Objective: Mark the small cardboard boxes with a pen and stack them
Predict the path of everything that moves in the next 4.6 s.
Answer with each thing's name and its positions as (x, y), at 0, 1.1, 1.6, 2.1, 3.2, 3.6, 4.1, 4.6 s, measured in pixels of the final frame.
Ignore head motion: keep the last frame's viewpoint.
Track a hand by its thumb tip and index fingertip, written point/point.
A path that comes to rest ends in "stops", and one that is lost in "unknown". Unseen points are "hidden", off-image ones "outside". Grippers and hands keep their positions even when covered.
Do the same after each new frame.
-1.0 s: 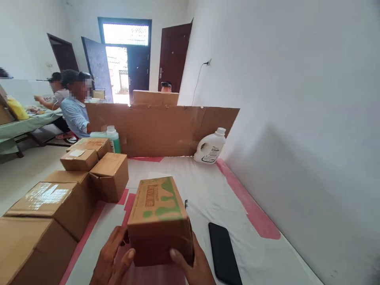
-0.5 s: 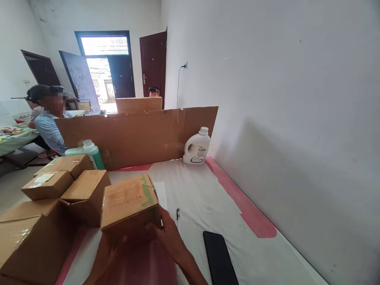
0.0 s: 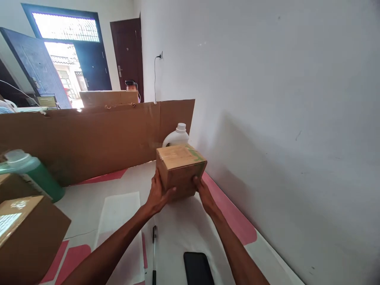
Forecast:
small plain cardboard box with torn corner: (30, 241) (30, 241) (30, 241) (35, 258) (64, 256) outside outside outside
left hand: (174, 188)/(156, 168) (189, 173)/(169, 167) outside outside outside outside outside outside

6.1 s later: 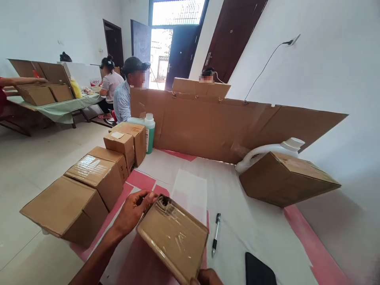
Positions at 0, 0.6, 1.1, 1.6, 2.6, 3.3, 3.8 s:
small plain cardboard box with torn corner: (173, 239) (188, 252) (174, 282) (195, 279) (195, 284) outside (193, 275)
clear pen with black grip: (216, 234) (216, 234) (216, 234) (216, 234) outside outside (216, 232)
left hand: (154, 194)/(160, 200) (183, 245)/(187, 229) (190, 246)/(186, 231) (195, 240)/(191, 228) (186, 228)/(199, 227) (184, 228)/(196, 230) (195, 239)/(192, 224)

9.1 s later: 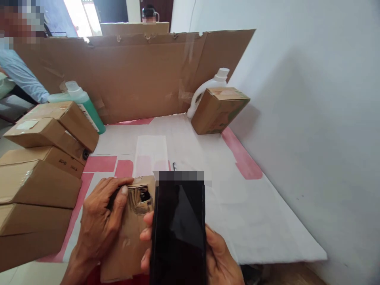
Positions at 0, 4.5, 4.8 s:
small plain cardboard box with torn corner: (131, 230) (229, 127) (229, 127)
plain cardboard box with blackened hole: (28, 234) (60, 231) (109, 204)
black smartphone: (179, 231) hidden (211, 194)
left hand: (126, 187)/(133, 182) outside/(55, 252) (104, 231)/(110, 202)
right hand: (197, 217)/(151, 218) (96, 240)/(102, 208) (146, 191)/(145, 183)

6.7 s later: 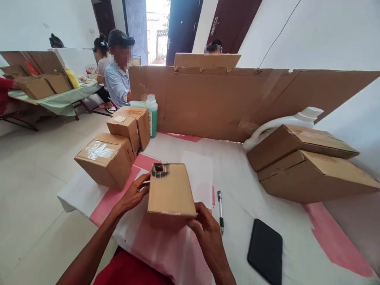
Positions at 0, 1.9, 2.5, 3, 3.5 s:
plain cardboard box with blackened hole: (170, 196) hidden (212, 235) (208, 229) (209, 231)
clear pen with black grip: (221, 211) (221, 211) (227, 203) (247, 215) (315, 254)
right hand: (192, 217)/(186, 218) (269, 242)/(281, 250) (225, 212)/(229, 221) unknown

